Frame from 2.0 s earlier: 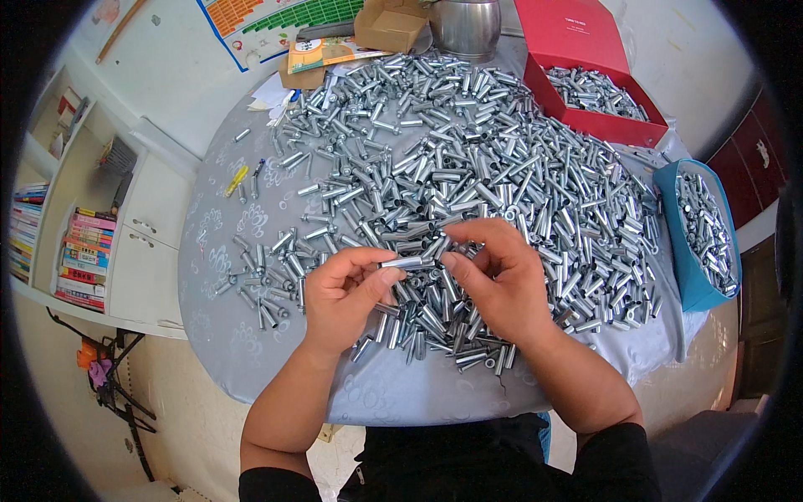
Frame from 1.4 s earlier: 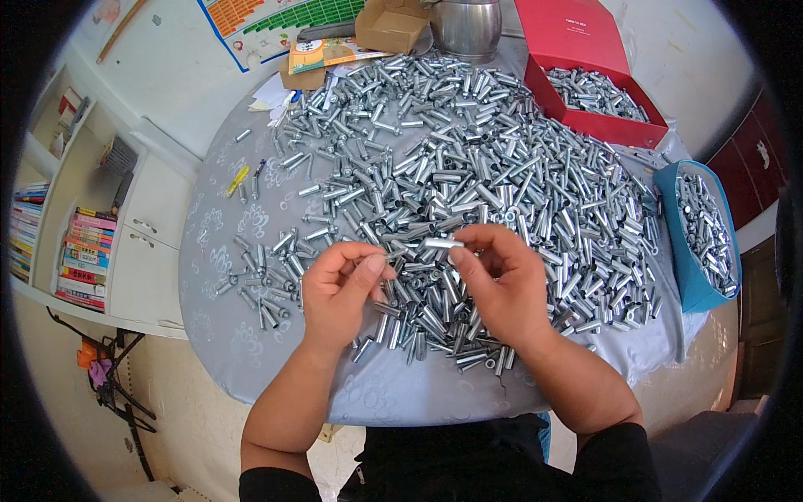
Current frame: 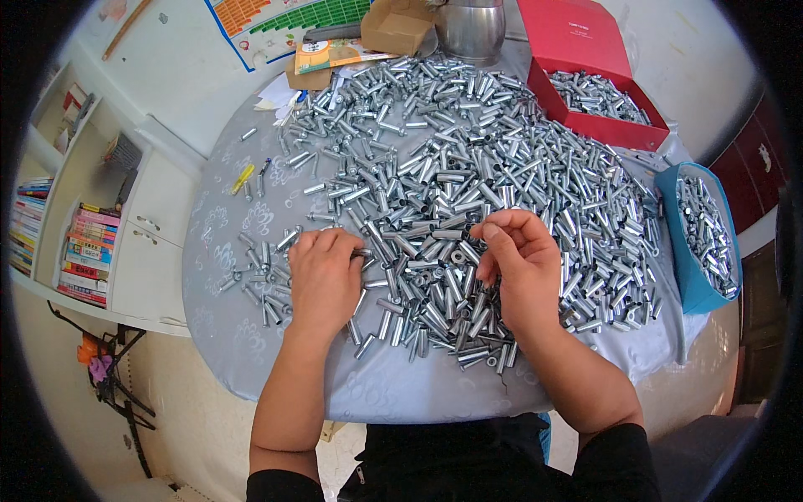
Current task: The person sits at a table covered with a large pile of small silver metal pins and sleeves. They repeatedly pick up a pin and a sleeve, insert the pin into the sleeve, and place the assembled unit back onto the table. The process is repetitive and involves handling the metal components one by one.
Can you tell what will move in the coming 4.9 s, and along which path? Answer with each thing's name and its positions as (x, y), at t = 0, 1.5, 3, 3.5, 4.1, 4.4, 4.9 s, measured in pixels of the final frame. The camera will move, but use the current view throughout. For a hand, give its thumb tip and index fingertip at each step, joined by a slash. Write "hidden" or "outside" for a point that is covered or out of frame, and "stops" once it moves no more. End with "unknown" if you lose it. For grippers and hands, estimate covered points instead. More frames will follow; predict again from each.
silver pin with sleeve: (361, 254) (423, 273) (427, 275) (427, 266) stops
left hand: (357, 262)/(359, 244) (411, 284)/(416, 266) (415, 285)/(422, 265) (412, 276)/(420, 257) (410, 281)/(418, 260) stops
right hand: (491, 228)/(488, 222) (445, 265)/(442, 277) (450, 273)/(444, 269) (452, 266)/(446, 257) (454, 271)/(446, 261) (449, 276)/(445, 255) (447, 287)/(442, 255)

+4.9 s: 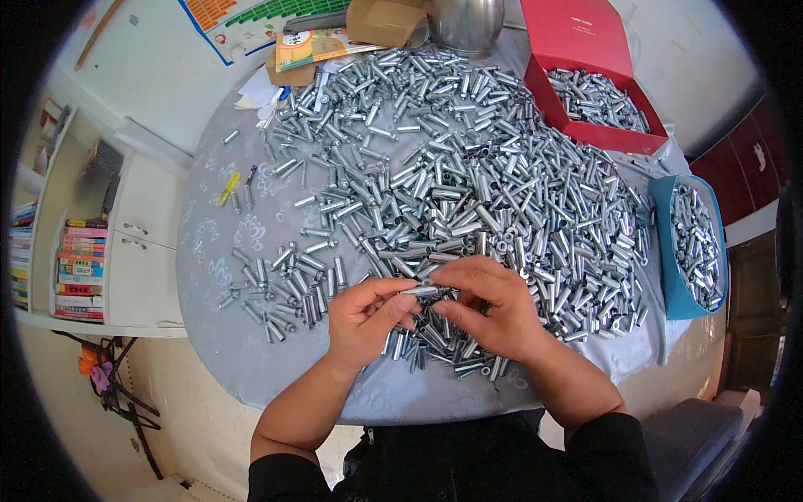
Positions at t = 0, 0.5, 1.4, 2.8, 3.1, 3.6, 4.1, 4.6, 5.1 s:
left hand: (405, 298)/(412, 284) (411, 304)/(412, 286) (412, 304)/(413, 291) (404, 301)/(406, 278) (414, 308)/(415, 288) (406, 301)/(411, 293) (407, 298)/(414, 284) (408, 293)/(413, 278) (395, 284)/(402, 273)
right hand: (445, 309)/(440, 280) (443, 306)/(439, 278) (448, 299)/(446, 290) (442, 300)/(443, 289) (449, 292)/(446, 296) (444, 299)/(442, 292) (449, 292)/(447, 285) (445, 292)/(443, 277) (438, 280)/(437, 278)

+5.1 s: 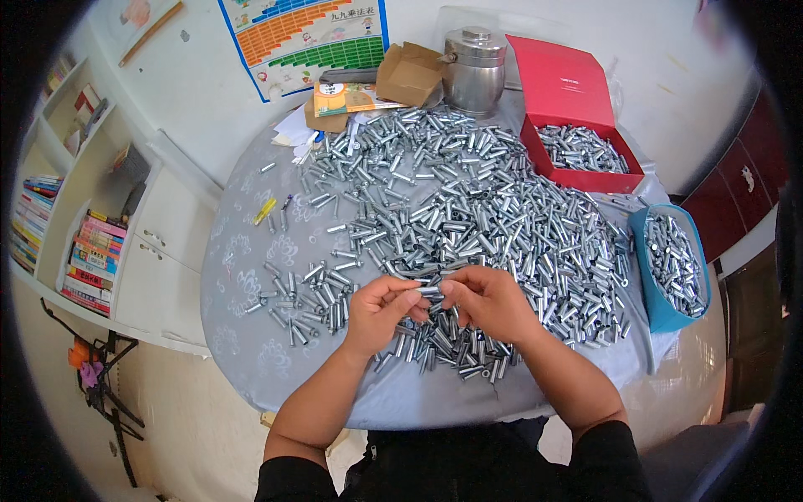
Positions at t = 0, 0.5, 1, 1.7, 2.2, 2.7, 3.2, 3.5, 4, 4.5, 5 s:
silver pin with sleeve: (429, 291) (407, 278) (407, 283) (413, 291) (410, 292) (411, 293) (410, 291) (417, 286) hidden hidden hidden
left hand: (412, 294)/(418, 286) (385, 276)/(392, 275) (387, 281)/(394, 281) (396, 291)/(402, 286) (391, 288)/(396, 303) (391, 285)/(396, 301) (391, 284)/(395, 301) (396, 286)/(400, 292) (386, 281)/(391, 280) (350, 267)/(349, 260) (348, 278)/(341, 270)
right hand: (447, 289)/(446, 290) (419, 282)/(416, 278) (424, 281)/(419, 272) (428, 298)/(426, 286) (431, 298)/(428, 280) (429, 300)/(426, 286) (430, 300)/(425, 275) (430, 296)/(428, 271) (443, 278)/(446, 261) (460, 265)/(458, 267) (483, 256)/(481, 243)

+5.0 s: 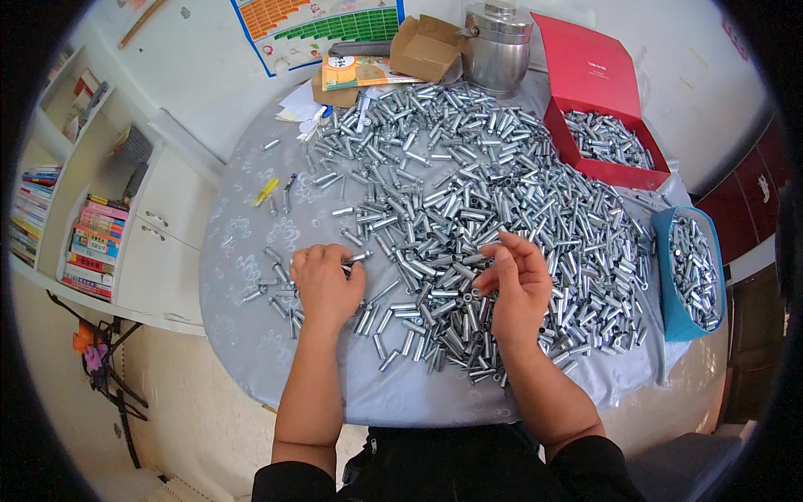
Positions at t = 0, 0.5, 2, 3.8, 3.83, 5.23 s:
silver pin with sleeve: (358, 257) (370, 269) (422, 279) (420, 277) (420, 277) (420, 288)
left hand: (353, 266)/(346, 257) (369, 274)/(361, 267) (408, 289)/(415, 273) (404, 284)/(412, 272) (404, 285)/(413, 273) (417, 294)/(418, 283)
right hand: (502, 251)/(501, 236) (484, 257)/(479, 247) (446, 283)/(445, 267) (447, 285)/(449, 259) (446, 286)/(448, 260) (444, 287)/(445, 278)

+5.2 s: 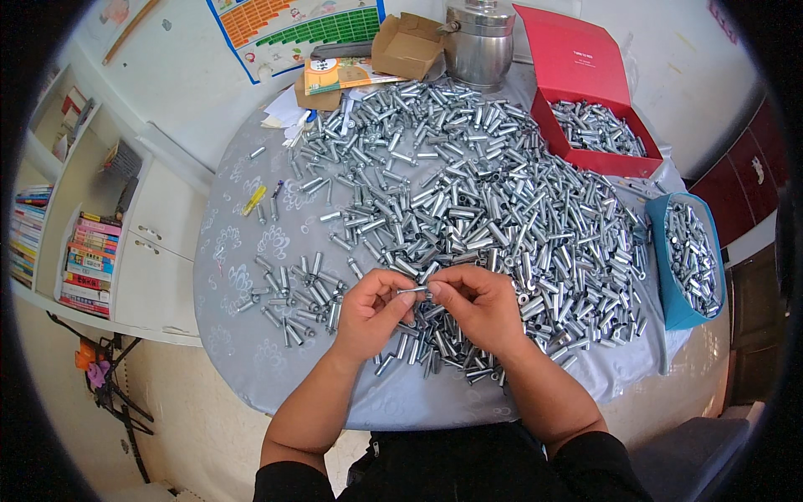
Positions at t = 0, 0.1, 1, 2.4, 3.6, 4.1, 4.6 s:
silver pin with sleeve: hidden hidden (377, 270) (421, 285) (419, 276) stops
left hand: (409, 297)/(409, 285) (407, 295)/(407, 283) (380, 271)/(389, 253) (411, 291)/(416, 273) (398, 279)/(407, 270) stops
right hand: (436, 288)/(436, 279) (437, 286)/(437, 282) (479, 255)/(476, 244) (438, 289)/(437, 273) (437, 286)/(438, 269) stops

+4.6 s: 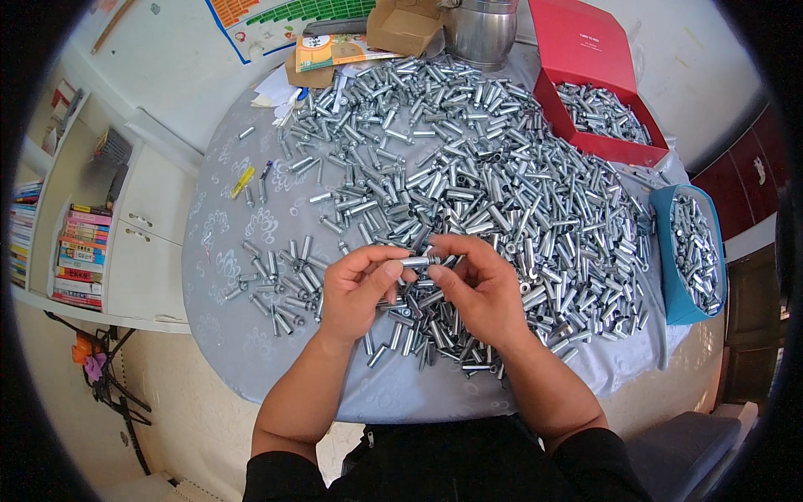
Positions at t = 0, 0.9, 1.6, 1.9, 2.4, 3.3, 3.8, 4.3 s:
silver pin with sleeve: hidden hidden hidden hidden hidden hidden (368, 246) (409, 269)
left hand: (394, 265)/(405, 253) (388, 256)/(398, 251) (398, 264)/(403, 252) (379, 252)/(386, 250) (396, 264)/(403, 259) (359, 259)/(361, 237) (372, 254)/(366, 240) (408, 282)/(411, 262)
right hand: (436, 269)/(435, 255) (437, 274)/(437, 253) (438, 270)/(438, 251) (444, 264)/(448, 243) (432, 272)/(433, 266) (498, 235)/(500, 219) (479, 239)/(475, 231) (431, 274)/(435, 274)

